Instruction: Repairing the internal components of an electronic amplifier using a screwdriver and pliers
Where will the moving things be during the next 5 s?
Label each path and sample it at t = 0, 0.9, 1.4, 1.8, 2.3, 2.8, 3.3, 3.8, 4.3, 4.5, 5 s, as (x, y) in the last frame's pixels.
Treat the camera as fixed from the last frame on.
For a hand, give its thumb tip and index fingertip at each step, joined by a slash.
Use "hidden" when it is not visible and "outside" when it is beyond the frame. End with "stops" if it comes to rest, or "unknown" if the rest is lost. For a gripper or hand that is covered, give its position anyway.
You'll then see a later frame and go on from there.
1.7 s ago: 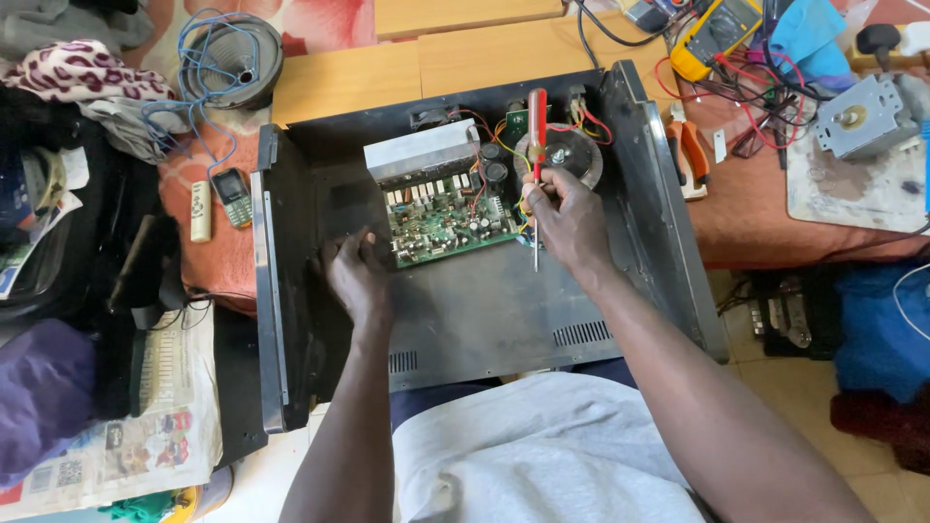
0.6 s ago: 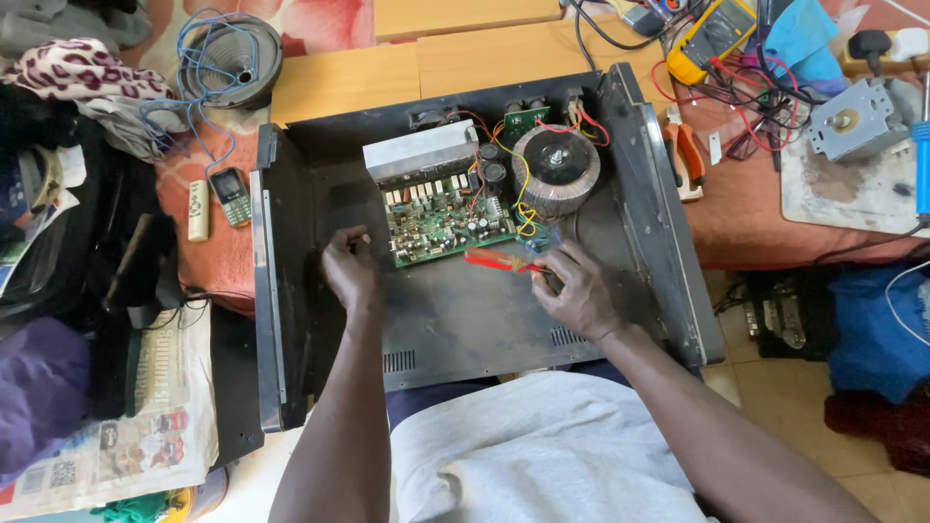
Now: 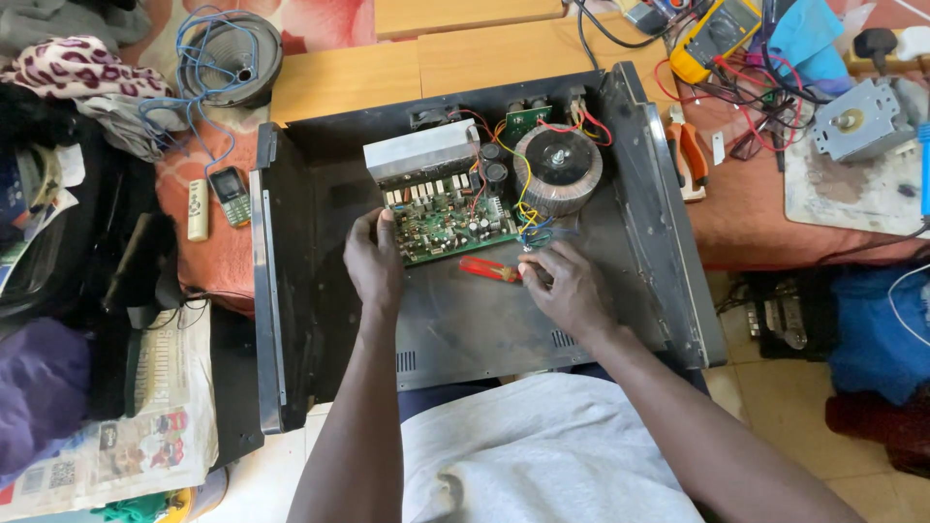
left hand: (389, 213)/(384, 213) (387, 218)/(385, 204) (386, 203)/(384, 203) (377, 187)/(374, 183) (407, 197)/(396, 187) (387, 175)/(391, 187) (396, 167)/(377, 163) (396, 181)/(385, 174) (401, 180)/(387, 166) (405, 180)/(393, 167) (393, 196)/(385, 192)
right hand: (525, 269)/(523, 264) (528, 233)/(528, 230) (526, 232)/(526, 225) (525, 232)/(525, 221) (527, 236)/(526, 225) (527, 237)/(527, 226) (526, 230)/(526, 220) (523, 232)/(524, 220) (520, 190)/(520, 184) (500, 162)/(501, 145) (488, 147)/(491, 142)

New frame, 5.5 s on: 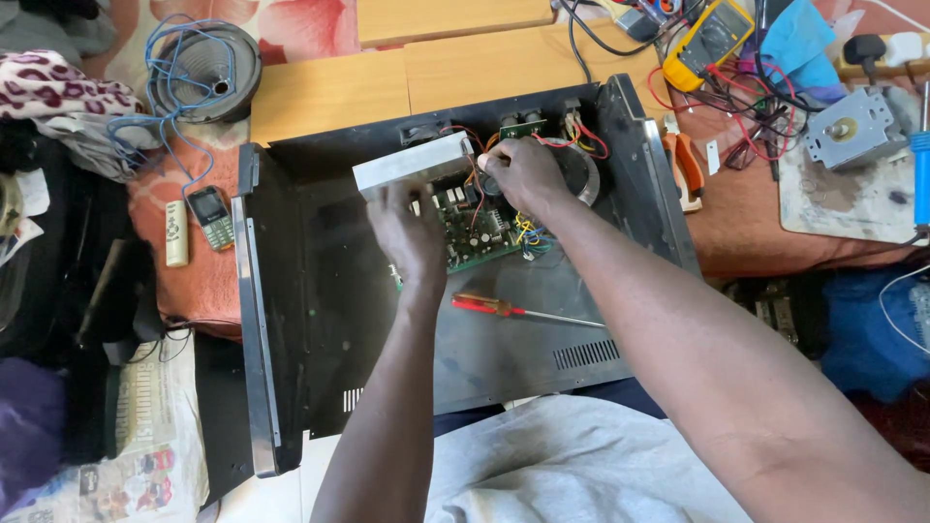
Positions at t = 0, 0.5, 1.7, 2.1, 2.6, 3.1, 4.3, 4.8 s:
left hand: (429, 188)/(422, 190) (464, 190)/(463, 186) (454, 186)/(462, 191) (455, 178)/(458, 186) (468, 187)/(467, 185) stops
right hand: (479, 159)/(481, 160) (481, 159)/(482, 159) (480, 158)/(482, 157) (489, 151)/(483, 152) (495, 148)/(487, 146) (482, 152)/(482, 155) stops

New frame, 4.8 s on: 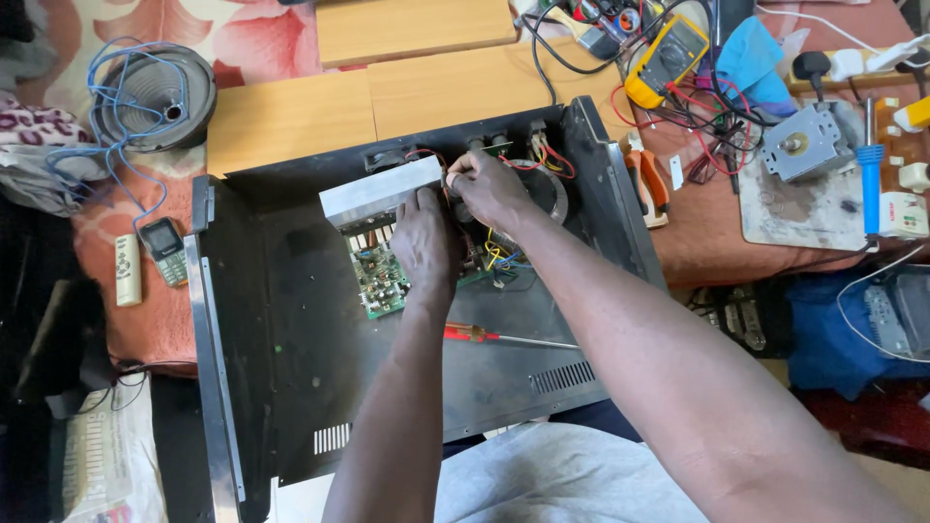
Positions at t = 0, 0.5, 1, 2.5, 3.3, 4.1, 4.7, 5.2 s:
green circuit board with silver heatsink: (401, 237) (402, 237) (400, 236) (405, 233) (403, 233) (420, 234) stops
left hand: (434, 208)/(436, 209) (438, 208)/(435, 206) (436, 204)/(437, 206) (449, 210)/(443, 204) (448, 202)/(442, 201) (414, 193)/(409, 165) stops
right hand: (448, 179)/(448, 177) (446, 183)/(446, 178) (454, 174)/(448, 173) (465, 167)/(459, 163) (466, 170)/(462, 164) (470, 139)/(475, 140) (437, 185)/(446, 183) (447, 198)/(449, 183)

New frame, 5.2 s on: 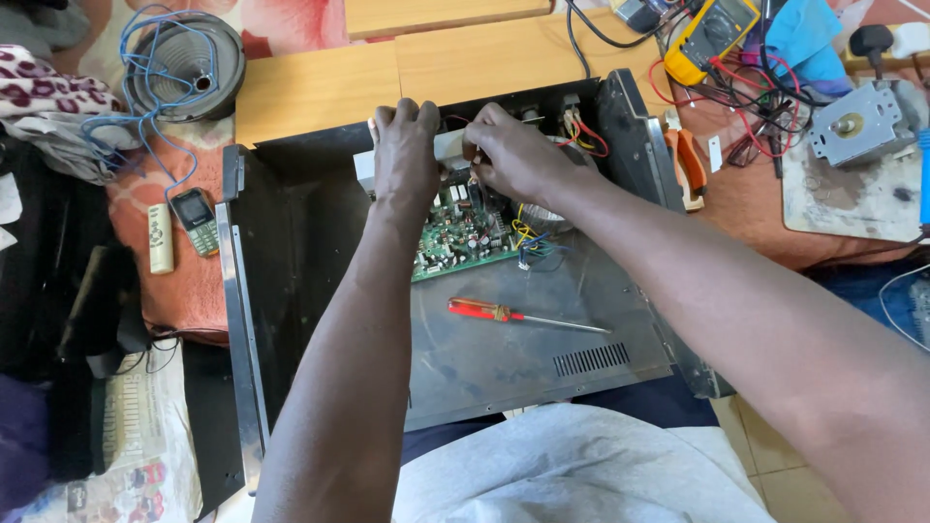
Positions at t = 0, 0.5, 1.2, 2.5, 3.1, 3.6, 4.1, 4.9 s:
left hand: (434, 171)/(432, 133) (433, 169)/(431, 130) (442, 174)/(431, 130) (443, 174)/(431, 132) (442, 176)/(431, 132) (442, 176)/(431, 132) (443, 177)/(432, 135) (486, 134)/(471, 89)

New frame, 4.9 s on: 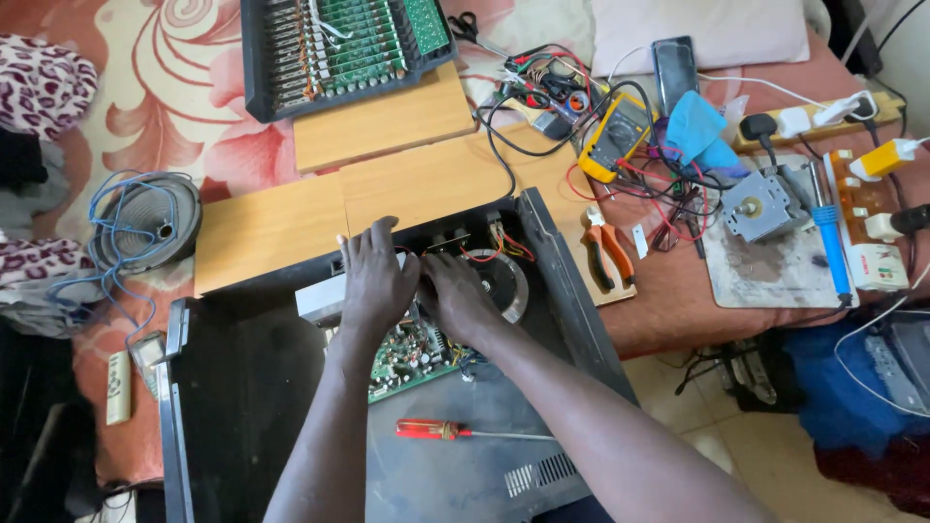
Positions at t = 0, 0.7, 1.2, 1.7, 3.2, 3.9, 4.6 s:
left hand: (414, 261)/(395, 223) (471, 218)/(466, 229) (467, 223)/(468, 229) (490, 191)/(477, 215) (522, 175)/(503, 201) stops
right hand: (417, 297)/(417, 276) (471, 250)/(478, 225) (474, 237)/(482, 229) (521, 151)/(522, 149) (571, 123)/(560, 116) (567, 105)/(573, 110) (587, 82)/(577, 106)

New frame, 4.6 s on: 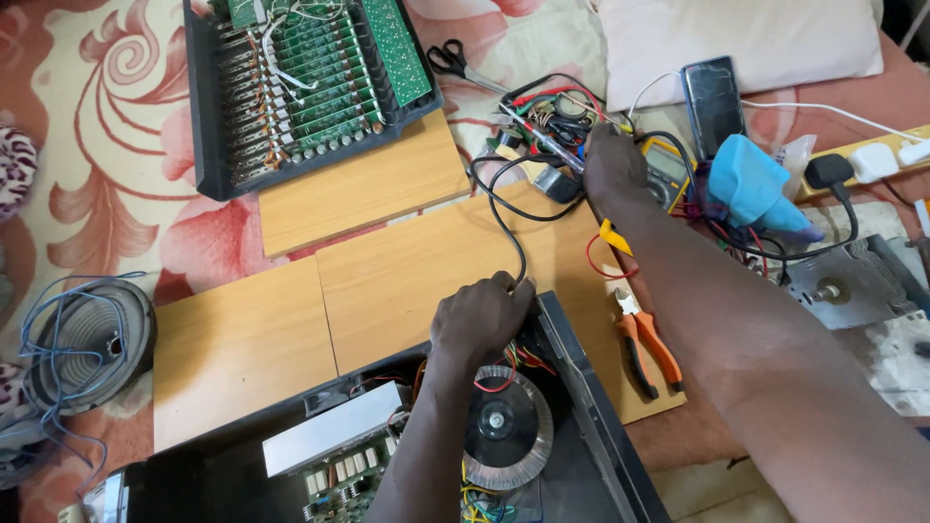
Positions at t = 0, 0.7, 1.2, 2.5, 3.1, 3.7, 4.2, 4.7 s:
pliers with orange and grey handles: hidden hidden hidden (570, 154) (560, 216) (390, 413) (346, 479) (357, 432)
left hand: (533, 277)/(512, 293) (533, 280)/(513, 296) (534, 279)/(515, 297) (532, 277)/(515, 312) (513, 270)/(514, 301) (361, 389)/(397, 381) (338, 478)/(346, 447) (378, 444)/(367, 436)
right hand: (603, 124)/(592, 149) (581, 139)/(592, 138) (547, 165)/(567, 164) (559, 108)/(577, 121) (559, 147)/(557, 160) (401, 391)/(402, 384) (354, 460)/(360, 421) (310, 454)/(336, 379)

